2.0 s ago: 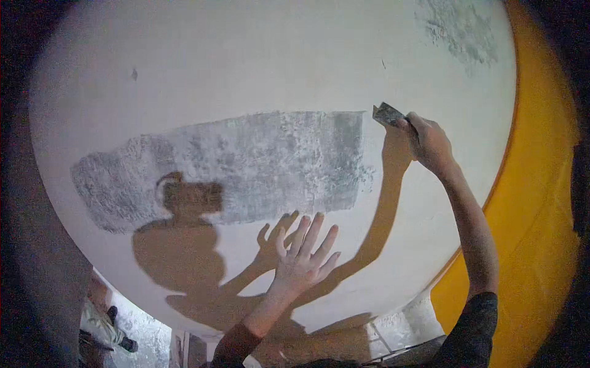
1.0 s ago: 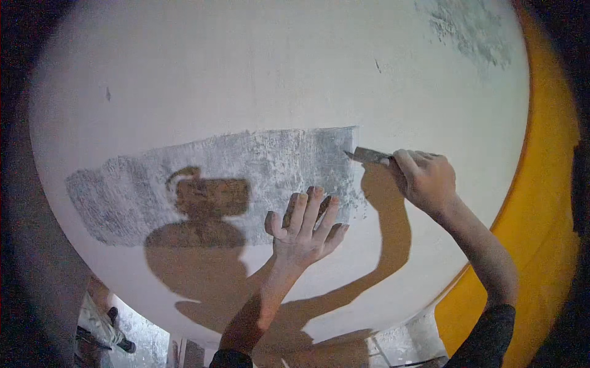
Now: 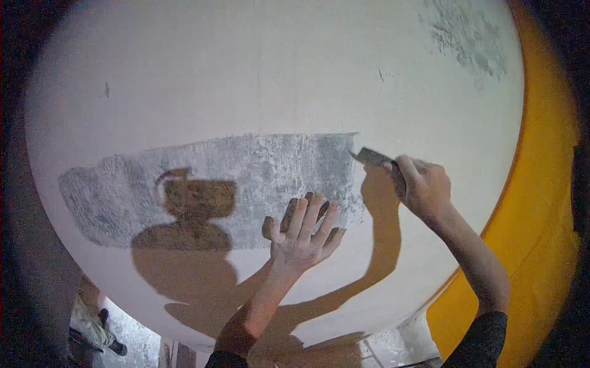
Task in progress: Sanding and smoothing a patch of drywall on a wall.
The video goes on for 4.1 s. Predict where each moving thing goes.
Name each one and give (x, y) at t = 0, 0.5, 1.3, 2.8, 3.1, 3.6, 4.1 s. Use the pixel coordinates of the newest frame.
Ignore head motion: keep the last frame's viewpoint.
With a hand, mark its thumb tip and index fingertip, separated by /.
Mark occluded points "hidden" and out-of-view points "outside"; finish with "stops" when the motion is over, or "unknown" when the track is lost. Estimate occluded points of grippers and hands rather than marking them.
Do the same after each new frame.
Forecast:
metal putty knife: (383, 161) (388, 142) (382, 161) (388, 139) (389, 134) stops
right hand: (391, 164)/(402, 163) (392, 158)/(405, 159) (388, 167)/(402, 168) (394, 159)/(405, 159) (396, 147)/(408, 149) stops

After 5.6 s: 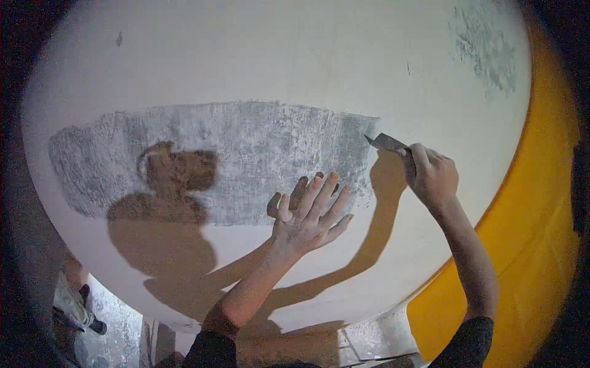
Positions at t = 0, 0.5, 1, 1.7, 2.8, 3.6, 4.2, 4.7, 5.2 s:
metal putty knife: (399, 147) (404, 136) (399, 142) (404, 127) (389, 176) (389, 153) (395, 142) (397, 144) (387, 165)
right hand: (402, 149)/(413, 150) (406, 149)/(419, 153) (404, 152)/(415, 152) (409, 149)/(419, 151) (391, 174)/(401, 173) (395, 171)/(399, 158) (402, 158)/(402, 145) (403, 162)/(404, 149) (398, 170)/(395, 152)

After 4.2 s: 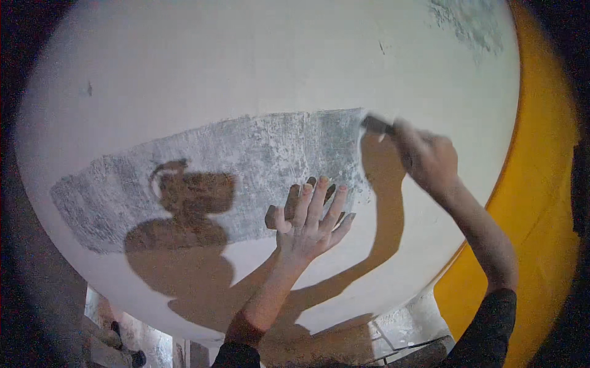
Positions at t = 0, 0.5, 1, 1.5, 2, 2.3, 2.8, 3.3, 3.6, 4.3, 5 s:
metal putty knife: (387, 129) (389, 130) (383, 155) (386, 128) (385, 119) (382, 115) (376, 199) (349, 217) (352, 216) (349, 206) (346, 201)
left hand: (349, 215)/(341, 186) (349, 216)/(341, 188) (347, 215)/(338, 188) (347, 215)/(339, 187) (346, 215)/(339, 188) (351, 216)/(347, 190) (377, 195)/(360, 213) (338, 204)/(331, 202) (353, 191)/(345, 183) (346, 169)/(338, 187) (341, 163)/(330, 187)
right hand: (397, 144)/(395, 130) (399, 148)/(398, 134) (396, 157)/(389, 138) (399, 148)/(398, 132) (398, 143)/(393, 126) (398, 135)/(394, 121) (376, 212)/(368, 212) (348, 234)/(340, 236) (348, 231)/(341, 234) (354, 232)/(347, 212) (349, 234)/(358, 209)

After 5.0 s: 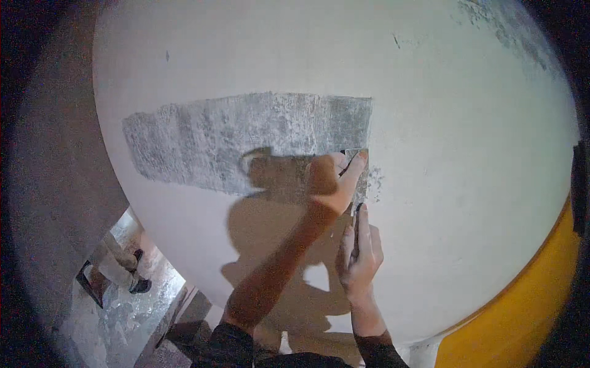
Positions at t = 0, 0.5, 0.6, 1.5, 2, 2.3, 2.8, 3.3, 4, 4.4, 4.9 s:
metal putty knife: (360, 193) (366, 181) (362, 195) (366, 188) (366, 172) (367, 166) (366, 189) (372, 170) stops
left hand: (364, 155)/(351, 177) (361, 147)/(347, 174) (365, 149)/(348, 177) (367, 151)/(361, 174) (365, 138)/(346, 160) (360, 148)/(348, 172) (364, 149)/(355, 182) (360, 135)/(356, 171) (367, 132)/(358, 163) (368, 125)/(361, 159) (364, 125)/(358, 158)
right hand: (352, 226)/(368, 204) (359, 219)/(372, 199) (363, 220)/(372, 200) (367, 220)/(373, 201) (362, 205)/(370, 186) (362, 207)/(372, 186) (366, 210)/(370, 196) (373, 206)/(378, 193) (370, 203)/(377, 183) (370, 200)/(377, 179) (368, 198)/(375, 177)

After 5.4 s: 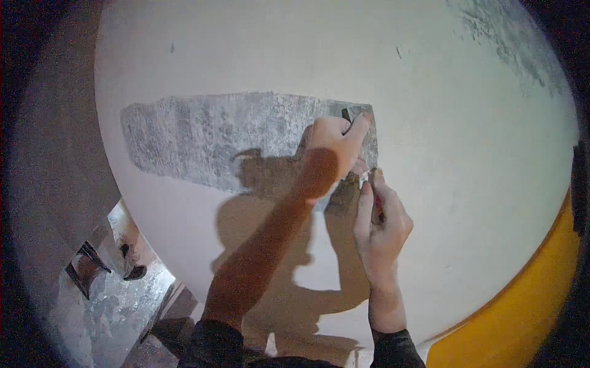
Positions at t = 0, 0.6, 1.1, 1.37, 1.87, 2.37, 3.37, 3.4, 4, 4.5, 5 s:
metal putty knife: (371, 158) (370, 159) (370, 163) (368, 166) (363, 173) (365, 168) (342, 239) (341, 238) (312, 245) (319, 239) (307, 236)
left hand: (364, 122)/(360, 156) (364, 125)/(358, 156) (365, 127)/(360, 156) (366, 127)/(359, 157) (363, 127)/(357, 158) (363, 126)/(355, 158) (345, 201)/(333, 225) (344, 202)/(332, 225) (313, 223)/(301, 238) (289, 275)/(299, 268) (296, 249)/(304, 260)
right hand: (365, 199)/(375, 179) (366, 200)/(376, 179) (366, 197)/(375, 178) (366, 197)/(373, 178) (360, 198)/(369, 178) (360, 201)/(369, 179) (339, 256)/(345, 244) (338, 257)/(344, 245) (309, 259)/(310, 251) (309, 242)/(309, 244) (320, 212)/(312, 223)

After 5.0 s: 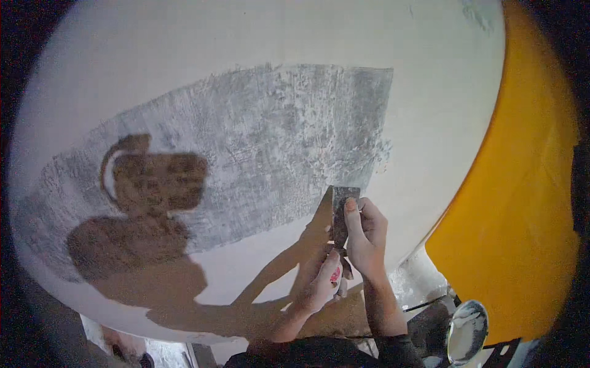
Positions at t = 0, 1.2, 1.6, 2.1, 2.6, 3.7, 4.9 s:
metal putty knife: (340, 232) (339, 224) (338, 225) (335, 225) (337, 226) (360, 201) (344, 227)
left hand: (334, 251)/(343, 254) (348, 269)/(340, 247) (348, 259)/(339, 236) (344, 256)/(335, 233) (339, 253)/(332, 240) (360, 236)/(361, 229) (353, 270)/(336, 248)
right hand: (350, 202)/(341, 217) (347, 198)/(349, 222) (344, 194)/(348, 218) (342, 189)/(340, 211) (344, 196)/(339, 217) (368, 175)/(362, 194) (352, 196)/(350, 219)

